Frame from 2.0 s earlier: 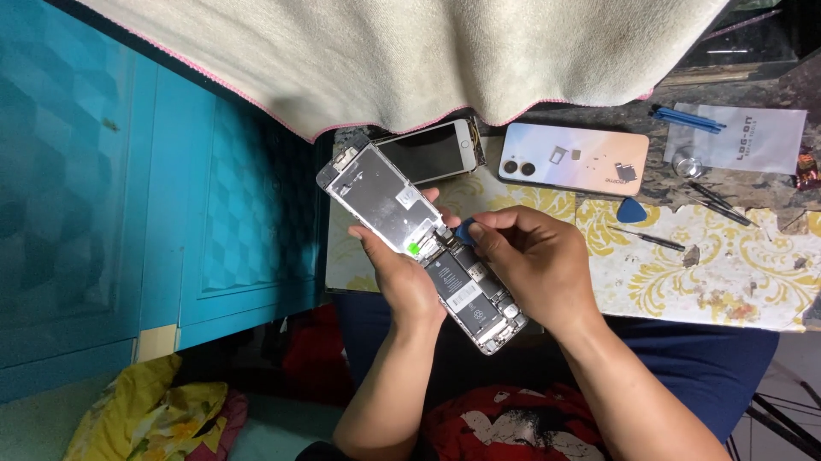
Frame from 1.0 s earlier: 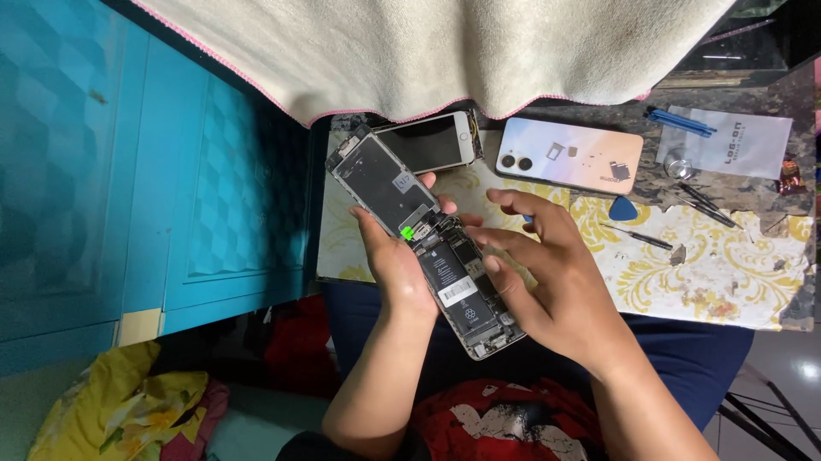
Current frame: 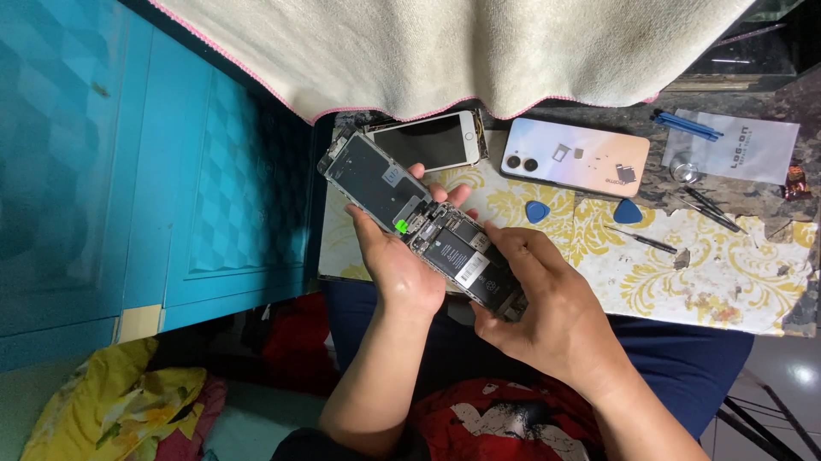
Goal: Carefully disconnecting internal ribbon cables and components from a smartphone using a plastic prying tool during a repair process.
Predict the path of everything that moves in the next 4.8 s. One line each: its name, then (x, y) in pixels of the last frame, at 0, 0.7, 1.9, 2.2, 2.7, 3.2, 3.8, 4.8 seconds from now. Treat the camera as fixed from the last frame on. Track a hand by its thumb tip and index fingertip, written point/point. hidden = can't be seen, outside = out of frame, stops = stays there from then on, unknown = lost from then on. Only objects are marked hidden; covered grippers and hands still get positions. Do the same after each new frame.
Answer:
opened phone body with exposed battery: (472, 262) (543, 224) (484, 245) (474, 250) stops
display assembly with green sticker: (376, 184) (353, 191) (390, 224) (432, 243) (472, 253) (484, 259) (499, 286) (477, 308)
left hand: (348, 204)/(418, 172) (321, 218)/(389, 173) (383, 252)/(406, 198) (474, 270)/(431, 215) (490, 323)/(437, 228) (480, 287)/(469, 239) (491, 330)/(517, 287) (486, 334)/(501, 296)
right hand: (480, 309)/(488, 223) (541, 267)/(579, 190) (486, 266)/(514, 211) (518, 280)/(524, 240) (522, 243)/(512, 247) (458, 308)/(494, 262) (526, 294)/(527, 280) (504, 313)/(503, 300)

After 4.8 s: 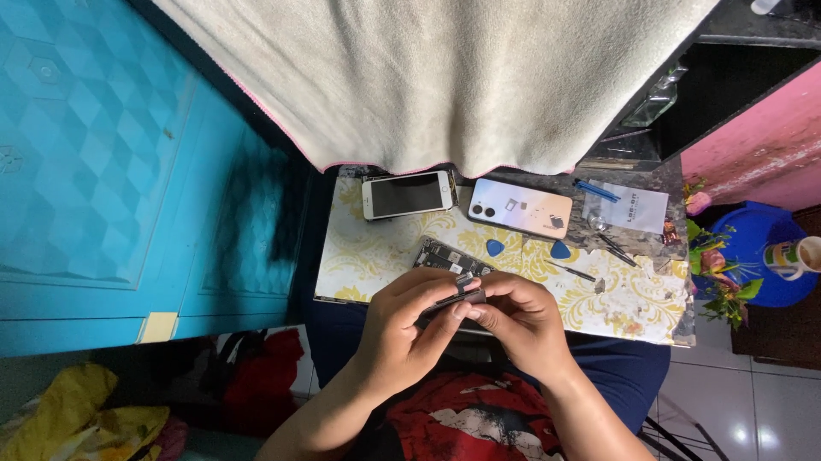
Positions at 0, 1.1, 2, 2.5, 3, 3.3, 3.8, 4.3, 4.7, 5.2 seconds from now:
display assembly with green sticker: (455, 298) (456, 293) (441, 301) (437, 296) (439, 296) (436, 289) (426, 301) (425, 288) (432, 287) (434, 271)
left hand: (463, 305)/(473, 281) (448, 281)/(456, 278) (447, 312)/(448, 294) (439, 305)/(438, 288) (410, 289)/(406, 248) (418, 322)/(415, 242) (407, 340)/(399, 259) (413, 323)/(396, 244) (419, 318)/(400, 244) (421, 281)/(413, 236)
right hand: (473, 310)/(472, 299) (458, 313)/(461, 301) (463, 307)/(461, 299) (457, 308)/(456, 298) (463, 315)/(438, 297) (436, 327)/(461, 272) (430, 346)/(498, 281) (435, 327)/(508, 245) (441, 325)/(467, 285) (480, 288)/(478, 264)

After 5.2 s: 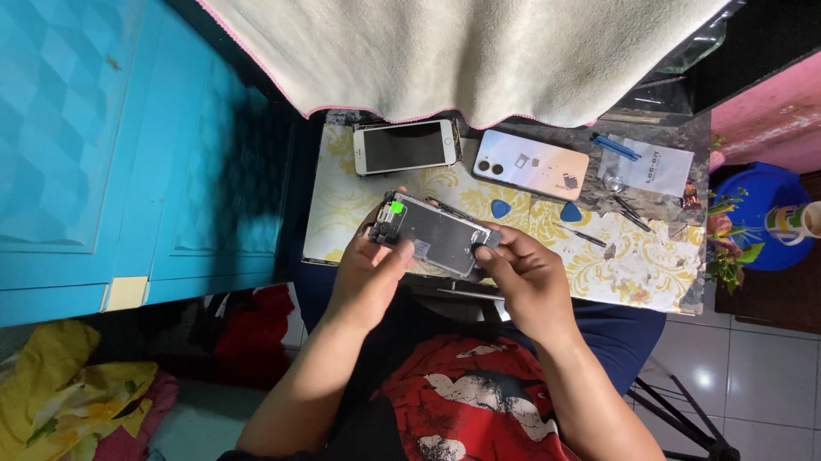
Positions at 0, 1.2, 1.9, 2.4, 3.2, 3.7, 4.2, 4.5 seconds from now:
display assembly with green sticker: (435, 236) (483, 241) (479, 197) (459, 192) (507, 206) (521, 180) (445, 157) (419, 158)
left hand: (422, 249)/(412, 196) (466, 246)/(448, 178) (440, 246)/(419, 214) (441, 247)/(419, 213) (424, 178)/(428, 129) (420, 167)/(430, 124) (378, 201)/(365, 174) (378, 224)/(353, 200)
right hand: (484, 255)/(482, 228) (488, 285)/(502, 241) (480, 226)/(503, 182) (481, 180)/(462, 176) (501, 241)/(525, 185) (513, 215)/(536, 157) (448, 189)/(458, 139) (426, 185)/(432, 133)

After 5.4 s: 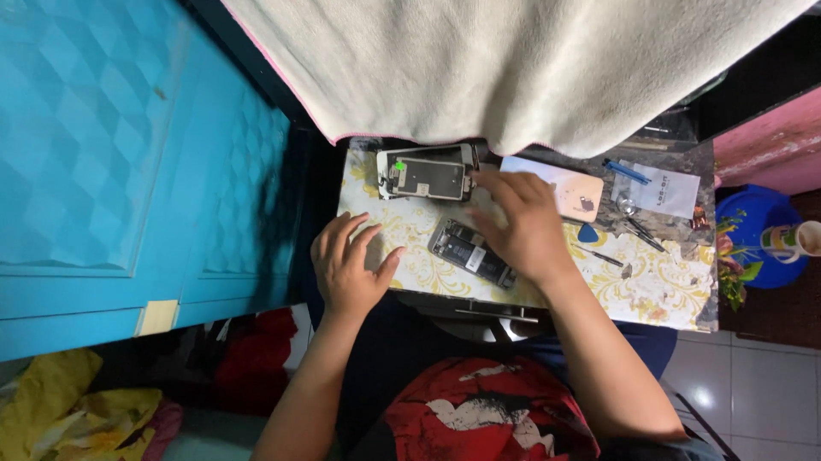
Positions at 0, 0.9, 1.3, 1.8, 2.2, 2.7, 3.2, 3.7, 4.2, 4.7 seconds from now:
opened phone body with exposed battery: (475, 254) (477, 244) (475, 242) (468, 260) (465, 260) (455, 250) (456, 245) (455, 238) (452, 227) (451, 228)
left hand: (402, 248)/(379, 227) (462, 251)/(440, 222) (472, 234)/(474, 216) (459, 249)/(458, 205) (445, 253)/(454, 211) (463, 243)/(444, 198) (462, 244)/(430, 190) (468, 237)/(439, 193) (462, 241)/(413, 190) (463, 235)/(430, 196)
right hand: (471, 211)/(473, 176) (474, 275)/(513, 238) (495, 267)/(505, 238) (489, 244)/(486, 216) (485, 249)/(483, 219) (514, 229)/(507, 224) (496, 238)/(491, 231) (494, 239)/(490, 231) (477, 254)/(485, 225) (494, 238)/(495, 226)

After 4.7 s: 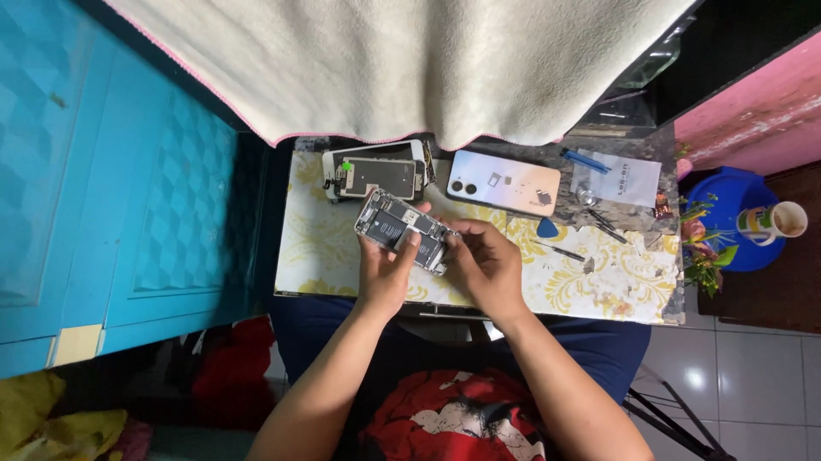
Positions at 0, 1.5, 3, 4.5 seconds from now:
left hand: (417, 238)/(382, 199) (428, 237)/(423, 215) (417, 236)/(411, 222) (432, 252)/(408, 213)
right hand: (449, 240)/(449, 227) (448, 241)/(453, 234) (477, 245)/(481, 230) (487, 230)/(484, 232)

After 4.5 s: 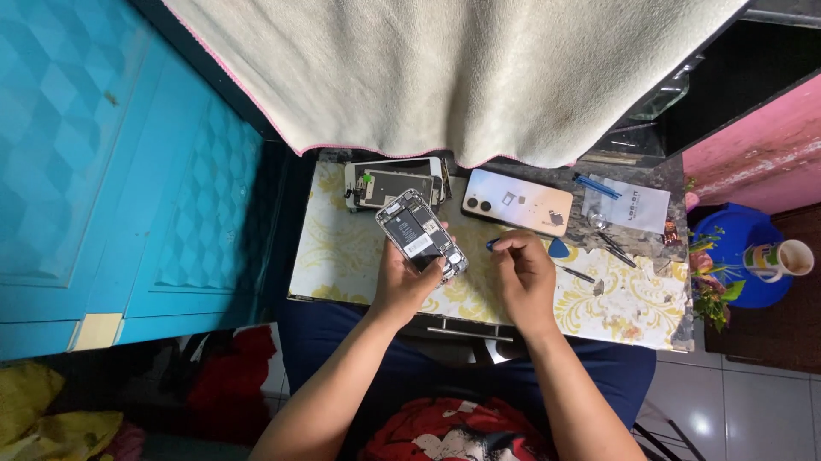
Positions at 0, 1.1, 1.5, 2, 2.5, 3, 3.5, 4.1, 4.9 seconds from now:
blue plastic prying pick: (491, 245) (476, 252) (476, 247) (465, 248) (467, 251) (467, 251) (476, 246) (469, 255) (474, 255)
left hand: (447, 264)/(426, 225) (445, 249)/(423, 230) (437, 252)/(420, 221) (440, 255)/(428, 225) (409, 238)/(423, 216) (385, 241)/(431, 229) stops
right hand: (502, 246)/(499, 248) (473, 257)/(480, 252) (472, 252)/(478, 250) (467, 253)/(468, 253) (471, 255)/(469, 257) (474, 255)/(469, 255) (478, 253)/(486, 246) (469, 262)/(481, 256) (479, 260)/(484, 259)

